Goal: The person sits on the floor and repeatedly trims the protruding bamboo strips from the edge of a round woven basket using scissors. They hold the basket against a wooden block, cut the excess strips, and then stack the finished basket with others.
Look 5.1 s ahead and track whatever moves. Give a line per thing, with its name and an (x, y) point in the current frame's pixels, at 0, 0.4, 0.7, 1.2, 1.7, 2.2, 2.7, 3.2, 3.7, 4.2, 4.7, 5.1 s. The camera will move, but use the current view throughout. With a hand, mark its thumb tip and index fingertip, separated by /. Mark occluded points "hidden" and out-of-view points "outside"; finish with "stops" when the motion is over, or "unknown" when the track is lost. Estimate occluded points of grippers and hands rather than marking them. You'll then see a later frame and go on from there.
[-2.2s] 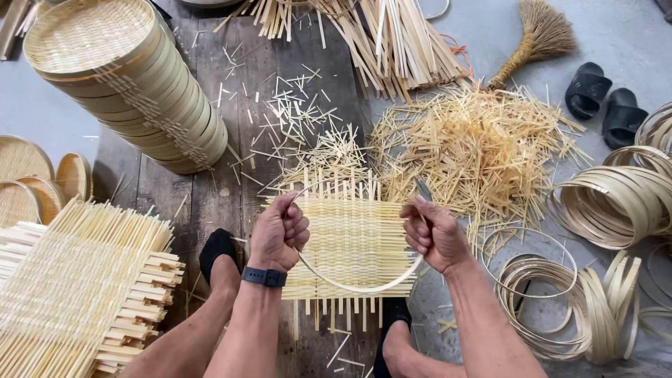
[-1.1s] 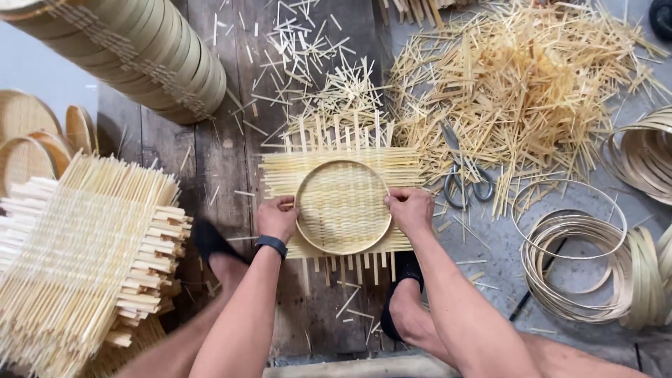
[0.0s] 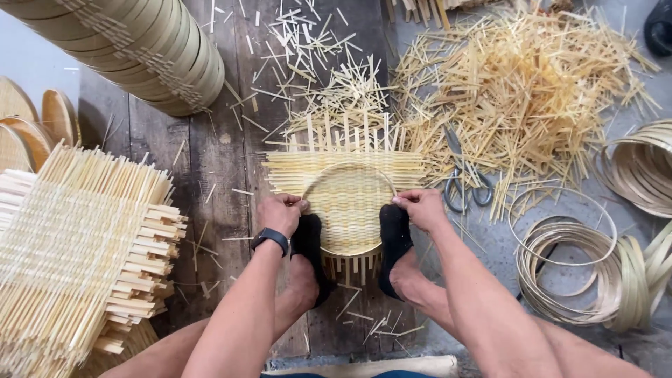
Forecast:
thin bamboo hoop: (350, 210) (350, 207) (349, 201) (340, 210) (345, 208) (344, 209) (364, 171) (339, 211) (337, 206) (338, 206) (362, 199) (360, 202)
woven bamboo mat / basket: (346, 205) (348, 196) (349, 185) (340, 205) (346, 202) (344, 205) (369, 171) (345, 207) (342, 202) (342, 202) (366, 196) (364, 198)
round wooden block with knob: hidden hidden hidden hidden hidden hidden hidden (339, 207) (337, 204) (339, 206) (363, 198) (360, 201)
metal scissors: (463, 173) (463, 173) (463, 173) (463, 173) (463, 173) (463, 173) (463, 173) (450, 179) (440, 233) (472, 167) (447, 226) (414, 209)
left hand: (305, 202)/(298, 201) (336, 163)/(333, 154) (337, 153)/(337, 152) (335, 158)/(336, 164) (304, 161)/(297, 157) (310, 177)/(298, 180) (362, 178)/(355, 161) (323, 235)/(325, 228) (360, 217)/(334, 179) (354, 223)/(327, 182) (379, 229)/(362, 175) (377, 224)/(362, 175)
right hand: (396, 201)/(398, 198) (321, 254)/(318, 215) (323, 244)/(316, 214) (352, 161)/(351, 167) (323, 152)/(328, 158) (334, 147)/(339, 147) (560, 172)/(559, 171) (452, 205)/(469, 190) (443, 246)/(448, 246) (469, 180)/(464, 182) (442, 236)/(458, 225) (424, 219)/(433, 212)

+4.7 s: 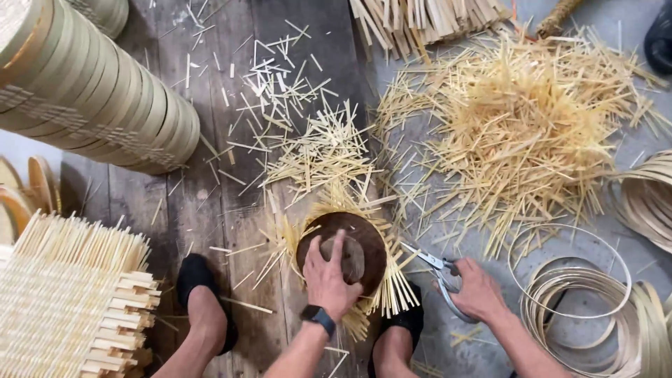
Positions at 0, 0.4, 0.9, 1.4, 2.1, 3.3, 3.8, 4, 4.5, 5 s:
thin bamboo hoop: (340, 255) (338, 258) (342, 258) (341, 259) (341, 263) (340, 266) (344, 271) (337, 270) stops
woven bamboo mat / basket: (340, 257) (338, 259) (342, 260) (341, 260) (341, 263) (340, 266) (344, 271) (337, 270) stops
round wooden block with knob: (341, 254) (339, 257) (343, 258) (342, 258) (342, 262) (340, 266) (344, 270) (337, 268) stops
metal scissors: (440, 273) (406, 251) (413, 243) (406, 240) (412, 242) (396, 240) (397, 242) (399, 241) (402, 239) (386, 234)
left hand: (361, 286)/(339, 230) (359, 279)/(339, 229) (347, 289)/(353, 239) (361, 286)/(337, 228) (345, 291)/(354, 242) (360, 285)/(327, 245) (355, 294)/(339, 243) (358, 291)/(337, 241) (358, 288)/(336, 240) (351, 295)/(341, 243)
right hand: (436, 285)/(454, 269) (417, 262)/(427, 254) (429, 253)/(434, 244) (424, 258)/(427, 232) (428, 252)/(429, 245) (404, 253)/(419, 225) (408, 248)/(418, 222) (424, 247)/(422, 239) (417, 248)/(422, 236) (407, 248)/(409, 224)

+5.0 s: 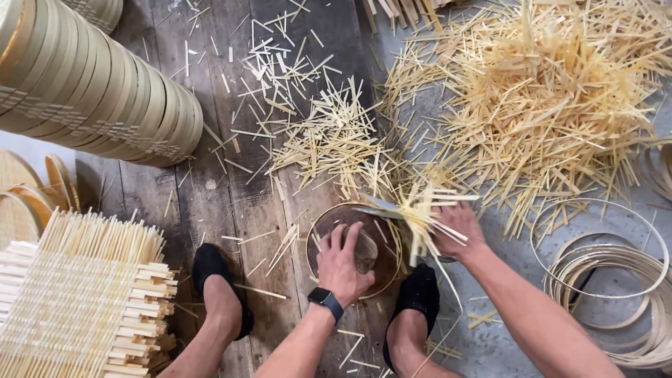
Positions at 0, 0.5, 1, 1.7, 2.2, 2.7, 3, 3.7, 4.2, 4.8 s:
thin bamboo hoop: (354, 251) (352, 255) (360, 256) (361, 251) (360, 254) (357, 235) (362, 229) (329, 244) (310, 225) outside
woven bamboo mat / basket: (354, 251) (352, 255) (360, 256) (361, 251) (360, 254) (357, 235) (359, 230) (329, 244) (310, 225) outside
round wooden block with knob: (355, 250) (354, 255) (359, 260) (360, 252) (358, 250) (358, 235) (378, 236) (422, 255) (428, 251) (390, 246)
metal scissors: (404, 213) (457, 200) (485, 207) stops
left hand: (370, 275)/(358, 223) (367, 283)/(365, 226) (358, 208)/(350, 206) (314, 239)/(311, 242) (309, 249)/(313, 249) (328, 260)/(330, 259) (344, 246)/(340, 220) (283, 224)/(294, 228) (342, 270)/(343, 246) outside
right hand: (427, 228)/(429, 203) (452, 209)/(467, 205) (402, 247)/(406, 236) (398, 251)/(408, 253) (402, 255)/(402, 251) (393, 260)/(392, 266) (363, 260)/(394, 217) (474, 267)/(468, 275) (470, 256)/(448, 246) (425, 249)/(408, 234)

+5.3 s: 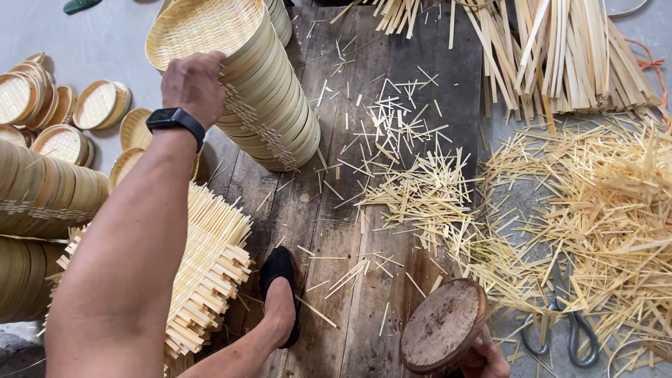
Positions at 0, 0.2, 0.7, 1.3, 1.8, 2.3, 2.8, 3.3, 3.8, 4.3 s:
round wooden block with knob: (444, 325) (446, 315) (487, 324) (408, 279) hidden hidden hidden hidden hidden hidden
woven bamboo mat / basket: (194, 262) (194, 262) (154, 274) (267, 258) (417, 298) (419, 290) (418, 282) (428, 315) stops
left hand: (212, 64)/(224, 53) (243, 106)/(242, 74) (189, 319)/(206, 306) (261, 315)/(275, 293) outside/(409, 352) (399, 347)/(429, 300) (406, 348)/(431, 297) (450, 274)/(490, 280) (382, 245)/(404, 258) (457, 305)/outside
right hand: (484, 339)/(473, 320) (485, 331)/(469, 304) (537, 338)/(532, 319) (476, 312)/(464, 304) (485, 321)/(476, 315) (485, 317)/(475, 312) outside outside outside outside

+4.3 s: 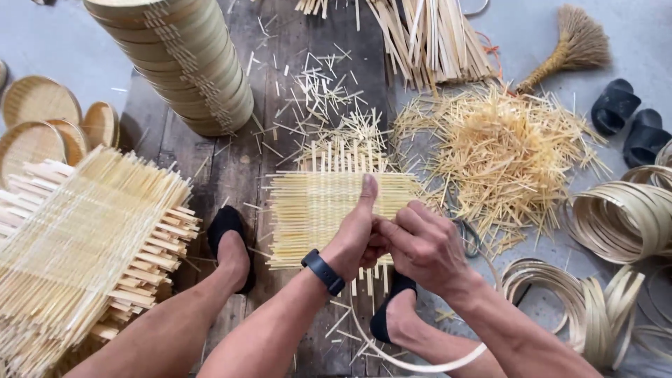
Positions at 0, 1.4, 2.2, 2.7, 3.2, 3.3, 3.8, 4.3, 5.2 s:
woven bamboo mat / basket: (338, 215) (338, 215) (338, 215) (338, 215) (353, 185) (356, 190) (347, 195) (337, 211) (391, 159)
thin bamboo hoop: (425, 299) (348, 231) (346, 225) (342, 225) (349, 200) (350, 202) (347, 198) (337, 214) (385, 172)
left hand: (363, 177)/(371, 232) (301, 235)/(299, 231) (301, 227)/(299, 223) (301, 224)/(296, 221) (345, 174)/(345, 169) (342, 180)/(342, 177) (340, 177)/(338, 178) (328, 186)/(324, 197) (371, 193)/(349, 184)
right hand: (388, 237)/(378, 223) (387, 224)/(388, 218) (383, 213)/(388, 213) (382, 218)/(387, 216) (318, 257)/(323, 219) (320, 253)/(324, 222) (348, 179)/(348, 174) (351, 186)/(353, 198) (509, 231)/(510, 233)

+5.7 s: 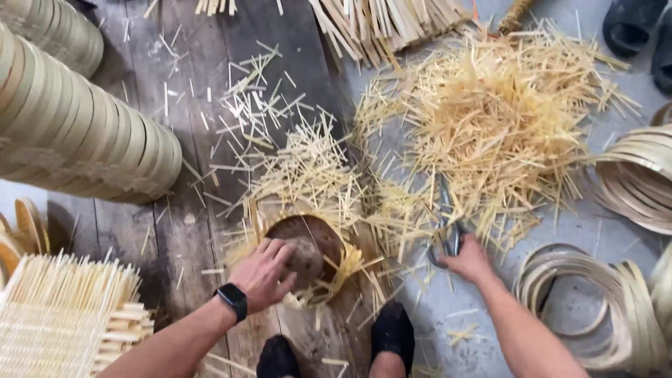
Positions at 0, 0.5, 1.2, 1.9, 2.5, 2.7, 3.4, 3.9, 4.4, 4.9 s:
metal scissors: (447, 226) (481, 287) (451, 240) (359, 265) (377, 251) (387, 251) (389, 243) (392, 242) (388, 243) (381, 238)
woven bamboo mat / basket: (300, 260) (293, 253) (292, 250) (304, 253) (310, 256) (311, 257) (312, 267) (311, 256) (305, 253) (305, 257)
thin bamboo hoop: (300, 260) (293, 253) (292, 250) (304, 253) (310, 256) (312, 257) (312, 267) (311, 256) (305, 253) (305, 257)
round wooden block with knob: (302, 255) (293, 251) (293, 247) (308, 250) (313, 252) (314, 254) (316, 262) (311, 256) stops
left hand: (292, 277)/(292, 253) (316, 277)/(296, 233) (315, 264)/(279, 225) (324, 276)/(313, 227) (327, 279)/(318, 230) (327, 280)/(320, 231) (325, 289)/(337, 246) (323, 283)/(331, 242) (321, 283)/(310, 235) (334, 285)/(311, 233)
right hand: (440, 262)/(462, 240) (480, 314)/(489, 309) (442, 270)/(459, 266) (352, 277)/(367, 291) (386, 267)/(398, 248) (404, 268)/(410, 259) (406, 251)/(411, 245) (404, 246)/(414, 244) (406, 253)/(411, 239) (402, 255)/(407, 229)

